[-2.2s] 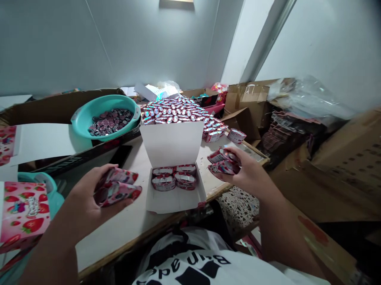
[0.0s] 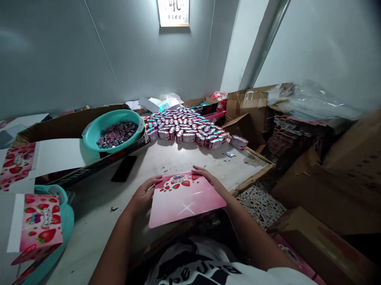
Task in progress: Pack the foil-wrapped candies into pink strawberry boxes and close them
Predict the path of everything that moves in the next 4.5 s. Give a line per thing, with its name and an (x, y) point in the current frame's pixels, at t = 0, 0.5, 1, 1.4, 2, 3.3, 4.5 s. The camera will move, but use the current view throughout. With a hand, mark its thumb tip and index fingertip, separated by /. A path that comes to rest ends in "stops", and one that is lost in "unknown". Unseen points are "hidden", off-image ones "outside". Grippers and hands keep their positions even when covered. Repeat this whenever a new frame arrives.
pink strawberry box: (183, 198) (173, 191) (173, 190) (172, 189) (169, 185) (173, 189) (175, 195)
bunch of foil-wrapped candies: (167, 204) (167, 202) (168, 202) (168, 203) (161, 195) (166, 202) hidden
left hand: (159, 186)/(162, 182) (156, 186)/(153, 173) (155, 185)/(151, 173) (161, 187)/(156, 187) (193, 184)/(192, 172) (152, 182)/(141, 175) (168, 208)/(171, 185)
right hand: (196, 185)/(192, 171) (186, 179)/(184, 163) (190, 172)/(185, 173) (186, 175)/(183, 170) (191, 181)/(188, 174) (189, 181)/(188, 156) (181, 181)/(172, 176)

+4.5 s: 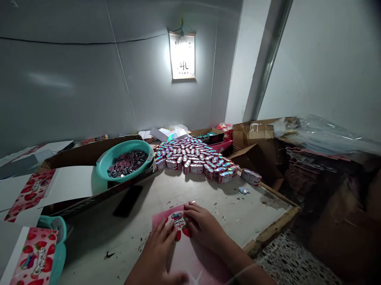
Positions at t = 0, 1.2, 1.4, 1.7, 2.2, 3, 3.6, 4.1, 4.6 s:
pink strawberry box: (182, 241) (182, 237) (182, 239) (183, 240) (180, 242) (181, 241) (181, 246) (167, 246) (180, 246)
left hand: (172, 260)/(177, 226) (170, 271)/(160, 235) (168, 271)/(161, 237) (162, 262)/(155, 230) (166, 268)/(160, 260) (169, 269)/(159, 257) (169, 269)/(163, 249) (178, 267)/(167, 242) (177, 276)/(168, 263)
right hand: (189, 223)/(179, 215) (207, 248)/(206, 218) (209, 248)/(205, 220) (208, 247)/(205, 219) (204, 254)/(205, 221) (212, 247)/(209, 226) (209, 249)/(203, 234) (169, 260)/(151, 233) unknown

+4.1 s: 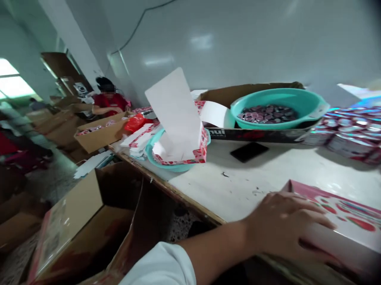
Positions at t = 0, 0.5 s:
pink strawberry box: (339, 226) (374, 250)
left hand: (344, 259)/(330, 222) (334, 264)/(323, 239)

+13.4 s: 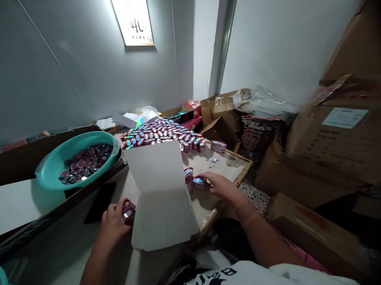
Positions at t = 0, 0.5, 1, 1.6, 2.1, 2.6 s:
bunch of foil-wrapped candies: (128, 211) (128, 213) (83, 237) (155, 204) (152, 198) (151, 201)
bunch of foil-wrapped candies: (199, 182) (189, 181) (180, 190) (168, 201) (165, 199) (170, 195)
left hand: (129, 219)/(126, 199) (130, 221)/(126, 199) (100, 237)/(87, 210) (153, 211)/(160, 186) (147, 207)/(151, 191) unknown
right hand: (206, 186)/(195, 177) (192, 189)/(185, 174) unknown

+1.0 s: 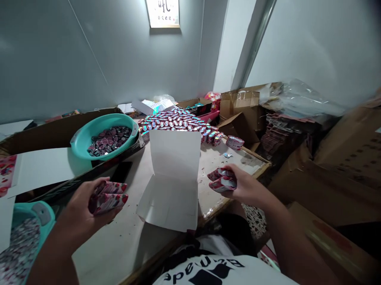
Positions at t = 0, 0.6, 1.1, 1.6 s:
bunch of foil-wrapped candies: (109, 198) (166, 186) (164, 181) (163, 183)
bunch of foil-wrapped candies: (191, 178) (179, 186) (176, 183) (181, 181)
left hand: (122, 201)/(112, 178) (164, 192)/(173, 171) (159, 187)/(163, 174) unknown

